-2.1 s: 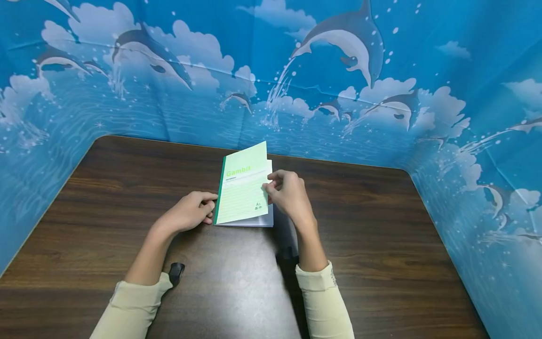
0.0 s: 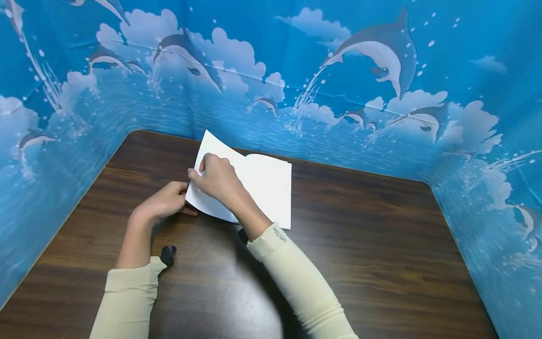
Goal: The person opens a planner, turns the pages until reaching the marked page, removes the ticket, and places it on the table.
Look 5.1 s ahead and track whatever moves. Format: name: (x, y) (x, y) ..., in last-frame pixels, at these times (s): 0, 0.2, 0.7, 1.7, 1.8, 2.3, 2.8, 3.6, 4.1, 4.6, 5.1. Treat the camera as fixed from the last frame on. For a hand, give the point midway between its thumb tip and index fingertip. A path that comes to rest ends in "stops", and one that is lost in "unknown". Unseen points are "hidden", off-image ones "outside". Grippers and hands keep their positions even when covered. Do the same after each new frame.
left hand: (192, 193) (187, 190) (178, 189) (179, 192) stops
right hand: (190, 173) (187, 176) (184, 186) (214, 172) (220, 170) (254, 163) (281, 166) (277, 171) (274, 172) (273, 172) (278, 170)

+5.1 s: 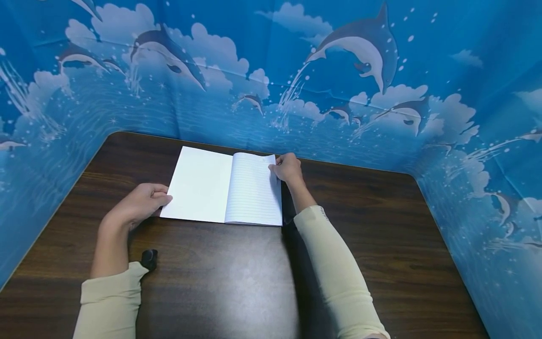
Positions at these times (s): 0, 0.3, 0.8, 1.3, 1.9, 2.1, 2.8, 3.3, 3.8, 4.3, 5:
right hand: (265, 168) (267, 165) (263, 157) (253, 151) (239, 149) (235, 149) (212, 154) (200, 162) (190, 171) (194, 181) (196, 177)

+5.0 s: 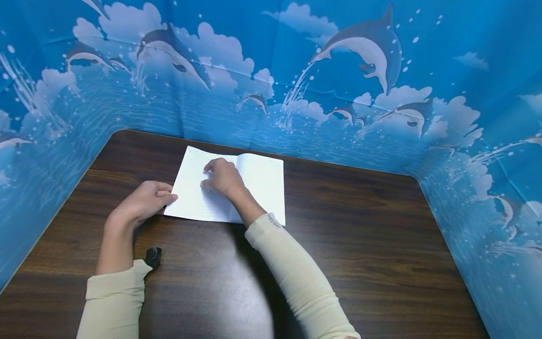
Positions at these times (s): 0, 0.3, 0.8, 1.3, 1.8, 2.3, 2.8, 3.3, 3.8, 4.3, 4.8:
right hand: (199, 176) (211, 165) (240, 158) (257, 157) (269, 161) (267, 172) (265, 170) (268, 165) (275, 163) (271, 156) (258, 147)

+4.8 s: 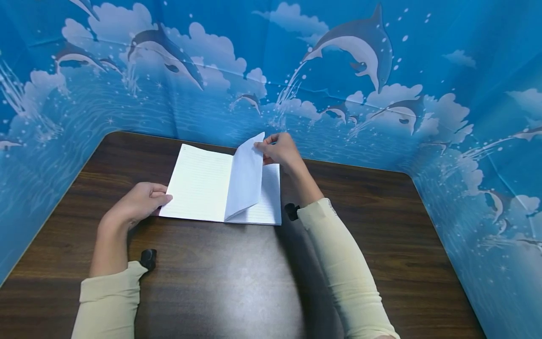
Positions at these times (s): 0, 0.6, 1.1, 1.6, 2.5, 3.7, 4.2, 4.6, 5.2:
right hand: (252, 146) (242, 145) (239, 143) (226, 140) (202, 146) (187, 159) stops

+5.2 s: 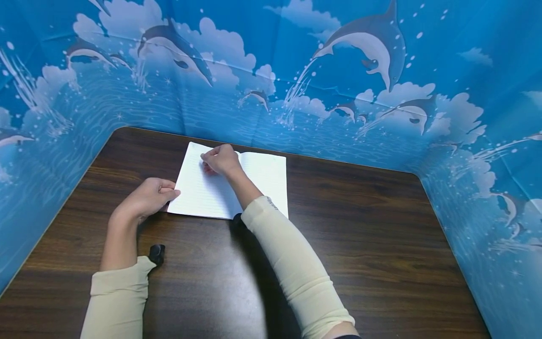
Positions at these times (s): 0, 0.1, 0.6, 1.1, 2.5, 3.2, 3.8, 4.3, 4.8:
right hand: (196, 159) (197, 158) (213, 155) (241, 151) (280, 162) (277, 163) (278, 162) (279, 159) (278, 152)

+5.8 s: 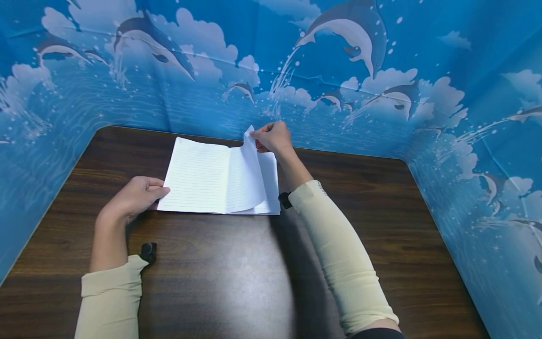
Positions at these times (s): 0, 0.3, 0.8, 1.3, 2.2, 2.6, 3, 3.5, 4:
right hand: (246, 134) (240, 132) (225, 132) (212, 133) (190, 138) (184, 141) (182, 149) (179, 152) (179, 155)

